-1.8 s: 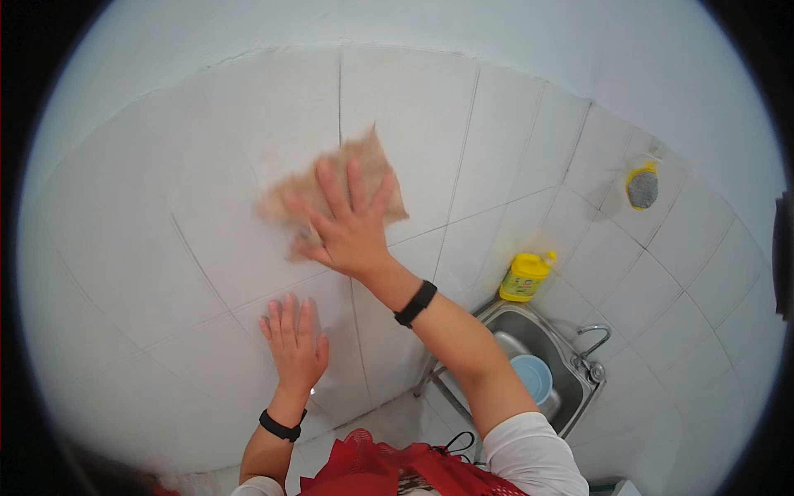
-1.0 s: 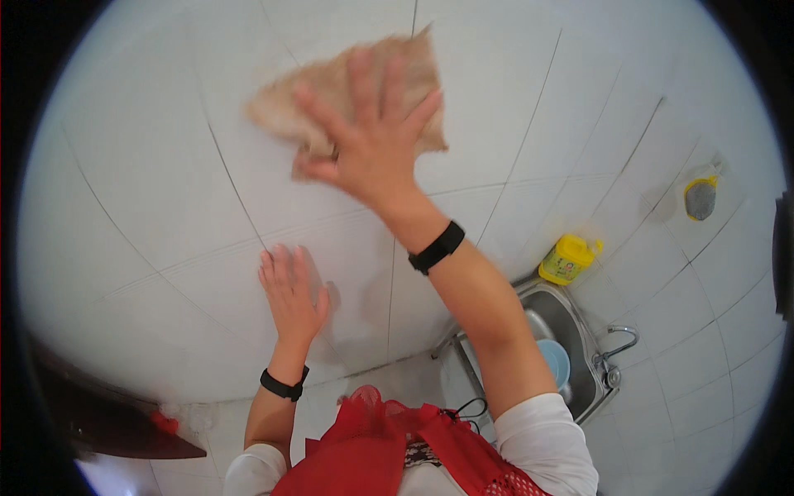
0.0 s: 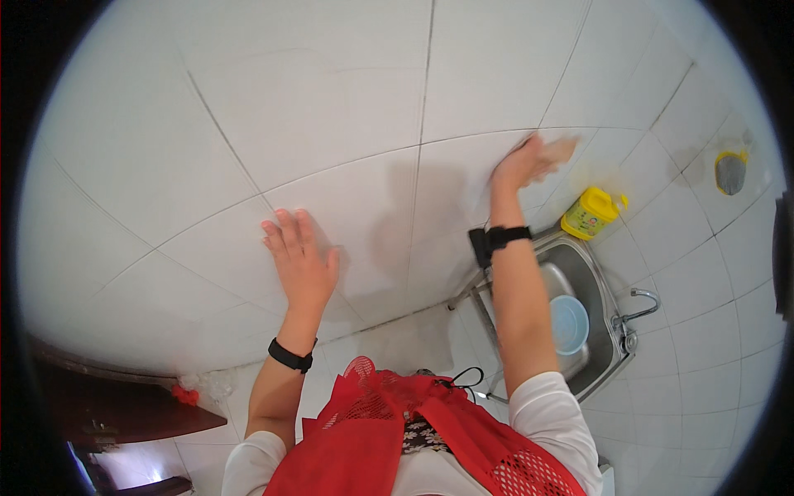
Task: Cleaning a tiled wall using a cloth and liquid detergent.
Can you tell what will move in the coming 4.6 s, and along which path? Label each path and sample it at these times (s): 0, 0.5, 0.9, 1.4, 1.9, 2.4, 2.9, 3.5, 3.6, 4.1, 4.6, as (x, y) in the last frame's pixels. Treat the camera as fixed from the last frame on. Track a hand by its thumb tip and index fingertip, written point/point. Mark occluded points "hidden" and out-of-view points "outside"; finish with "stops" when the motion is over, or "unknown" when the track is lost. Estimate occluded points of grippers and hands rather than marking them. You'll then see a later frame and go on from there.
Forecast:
beige cleaning cloth: (546, 157) (324, 212) (455, 176) (350, 204) (343, 239) (347, 237) (371, 219) (379, 208) (393, 188) (392, 195) (391, 196)
left hand: (332, 248)/(299, 210) (268, 272)/(235, 235) (240, 268)/(223, 230) (239, 260)/(226, 227) (240, 258)/(227, 226) (235, 267)/(225, 234) (313, 294)/(324, 283) (344, 258)/(353, 223) (347, 242)/(361, 206) (353, 246)/(365, 214) (351, 248)/(365, 214)
right hand: (531, 131)/(560, 152) (281, 228)/(334, 192) (422, 166)/(469, 164) (305, 204)/(368, 188) (316, 229)/(364, 217) (319, 238)/(360, 215) (330, 238)/(364, 202) (357, 229)/(377, 195) (362, 212)/(386, 178) (367, 216)/(385, 186) (367, 218)/(383, 188)

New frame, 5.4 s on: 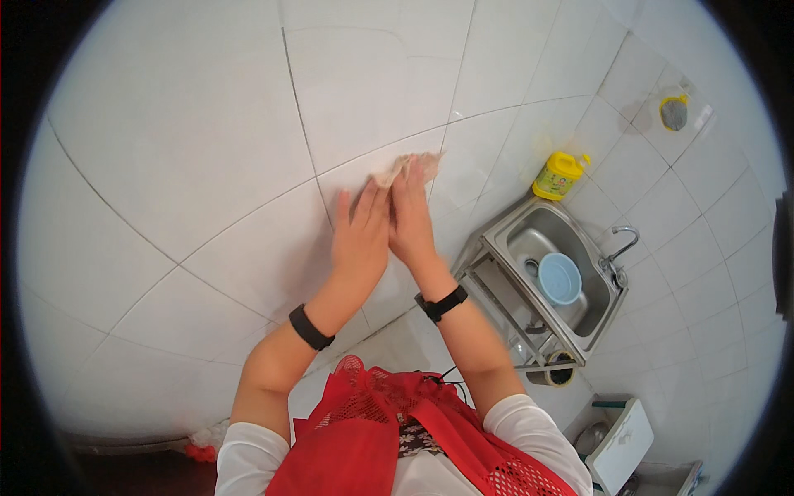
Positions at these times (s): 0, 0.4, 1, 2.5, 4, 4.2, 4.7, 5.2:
beige cleaning cloth: (407, 171) (396, 183) (385, 221) (418, 211) (391, 246) (415, 230) (403, 243) (443, 218)
left hand: (375, 230)/(382, 194) (364, 242)/(372, 206) (356, 267)/(365, 236) (386, 250)/(399, 221) (370, 272)/(385, 247) (388, 257)/(403, 232) (387, 268)/(399, 243) (432, 238)/(441, 214)
right hand: (387, 200)/(396, 168) (376, 214)/(383, 179) (364, 240)/(379, 208) (392, 231)/(411, 205) (365, 257)/(389, 238) (381, 242)/(410, 222) (371, 253)/(398, 236) (412, 229)/(432, 215)

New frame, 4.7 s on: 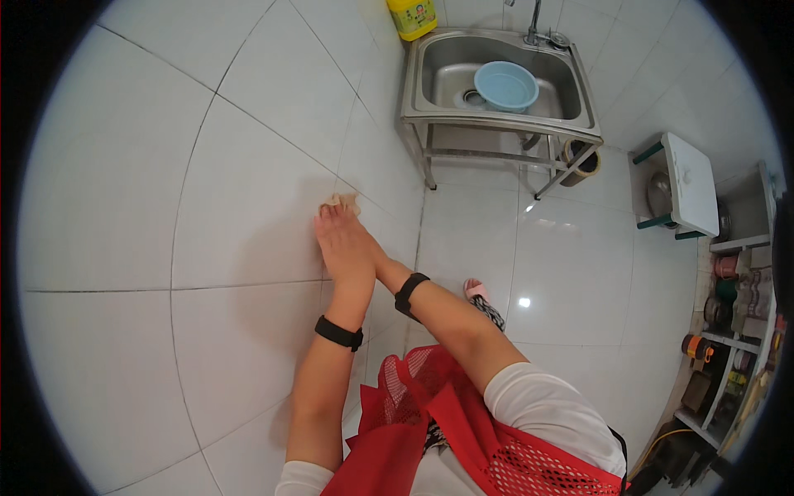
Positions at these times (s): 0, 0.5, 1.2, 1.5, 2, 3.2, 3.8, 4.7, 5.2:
beige cleaning cloth: (341, 203) (349, 147) (350, 135) (354, 145) (359, 149) (374, 167) (374, 156) (365, 155) (339, 128)
left hand: (352, 238)/(337, 209) (358, 174)/(342, 148) (363, 164)/(346, 138) (365, 178)/(350, 154) (368, 180)/(355, 157) (379, 194)/(369, 172) (381, 185)/(371, 161) (372, 183)/(357, 161) (351, 172)/(335, 144)
right hand: (329, 240)/(332, 204) (336, 184)/(340, 154) (346, 170)/(347, 149) (352, 170)/(351, 151) (351, 167)/(349, 150) (365, 180)/(362, 168) (372, 170)/(360, 167) (360, 172)/(358, 159) (324, 163)/(328, 131)

